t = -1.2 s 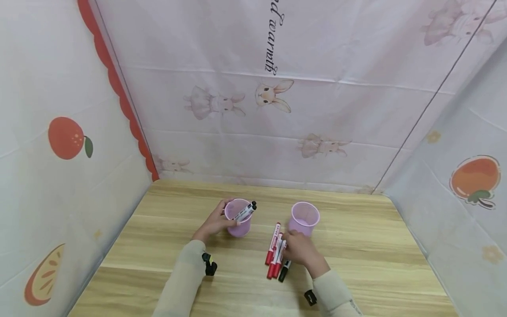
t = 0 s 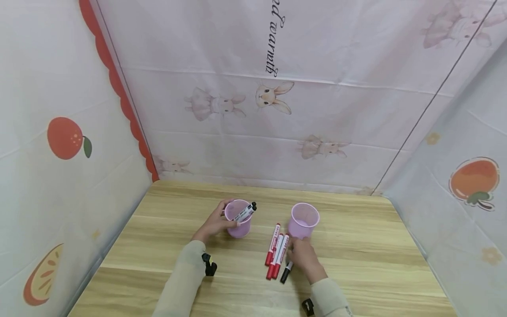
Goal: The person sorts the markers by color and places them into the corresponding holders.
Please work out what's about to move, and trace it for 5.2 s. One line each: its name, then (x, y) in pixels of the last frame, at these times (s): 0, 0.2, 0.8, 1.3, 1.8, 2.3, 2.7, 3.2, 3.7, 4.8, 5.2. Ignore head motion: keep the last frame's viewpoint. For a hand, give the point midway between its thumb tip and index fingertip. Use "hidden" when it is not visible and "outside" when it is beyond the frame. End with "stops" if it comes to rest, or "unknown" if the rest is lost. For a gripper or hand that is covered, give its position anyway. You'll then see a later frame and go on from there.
white marker with black cap: (289, 263) (294, 268) (291, 267) (287, 262) (285, 253) (283, 246) (281, 241) (279, 234) (277, 228) (274, 217) (272, 212)
right hand: (287, 250) (290, 251) (288, 249) (285, 245) (284, 235) (283, 230) (281, 227) (280, 222) (280, 216) (279, 206) (279, 203)

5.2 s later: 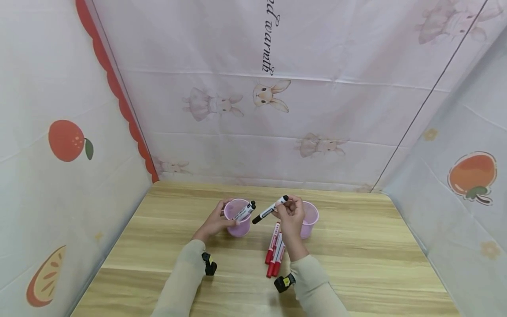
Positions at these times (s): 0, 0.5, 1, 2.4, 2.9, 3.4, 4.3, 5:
white marker with black cap: (270, 210) (264, 207) (260, 206) (249, 211) (247, 214) stops
right hand: (278, 201) (273, 200) (267, 198) (252, 207) (249, 211) (247, 214) (252, 217) (251, 230)

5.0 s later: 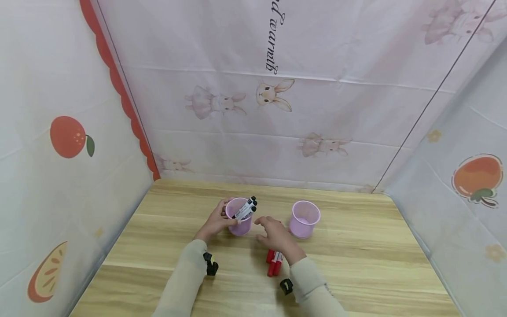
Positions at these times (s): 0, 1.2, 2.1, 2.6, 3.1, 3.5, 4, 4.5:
left hand: (233, 210) (233, 210) (230, 211) (228, 218) (229, 226) (230, 229) (234, 234) (239, 236)
right hand: (253, 229) (272, 238) (283, 239) (291, 235) (299, 232) (305, 229) (311, 226) (312, 222)

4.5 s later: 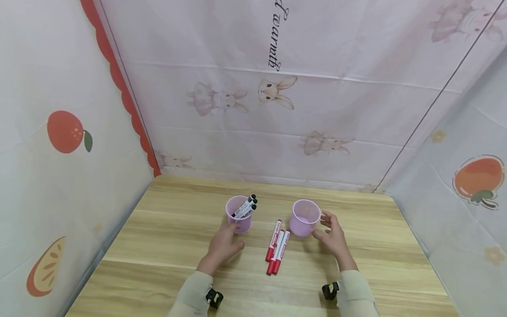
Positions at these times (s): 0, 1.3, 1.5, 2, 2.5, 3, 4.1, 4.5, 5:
left hand: (239, 235) (254, 238) (255, 238) (258, 236) (263, 238) stops
right hand: (313, 221) (307, 214) stops

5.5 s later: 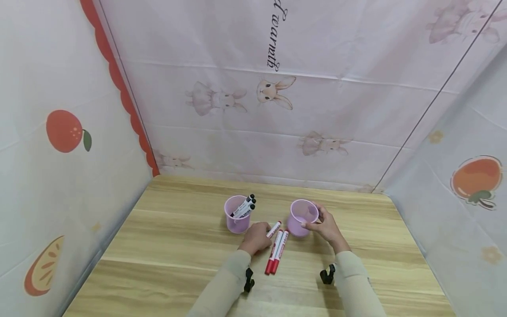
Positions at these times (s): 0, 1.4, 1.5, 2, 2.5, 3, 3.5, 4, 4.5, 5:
white marker with red cap: (267, 236) (267, 231) (268, 229) (268, 227) (269, 226) (274, 224) (275, 220) (276, 218) (279, 210) (280, 205)
left hand: (266, 237) (265, 232) (266, 230) (266, 227) (268, 224) (272, 221) (272, 217) (272, 216) (275, 210) (277, 205)

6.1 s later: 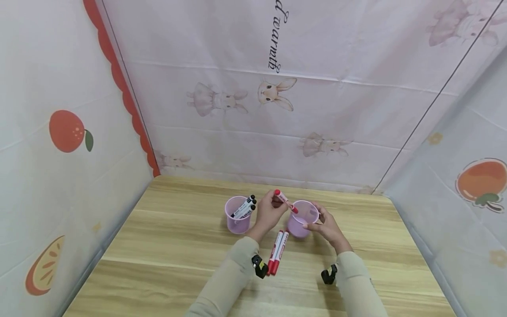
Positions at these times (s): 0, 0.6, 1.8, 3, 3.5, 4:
white marker with red cap: (286, 201) (290, 205) (293, 210) (298, 215) (301, 220) (301, 220)
left hand: (282, 201) (287, 204) (287, 209) (290, 213) (285, 221) (282, 230)

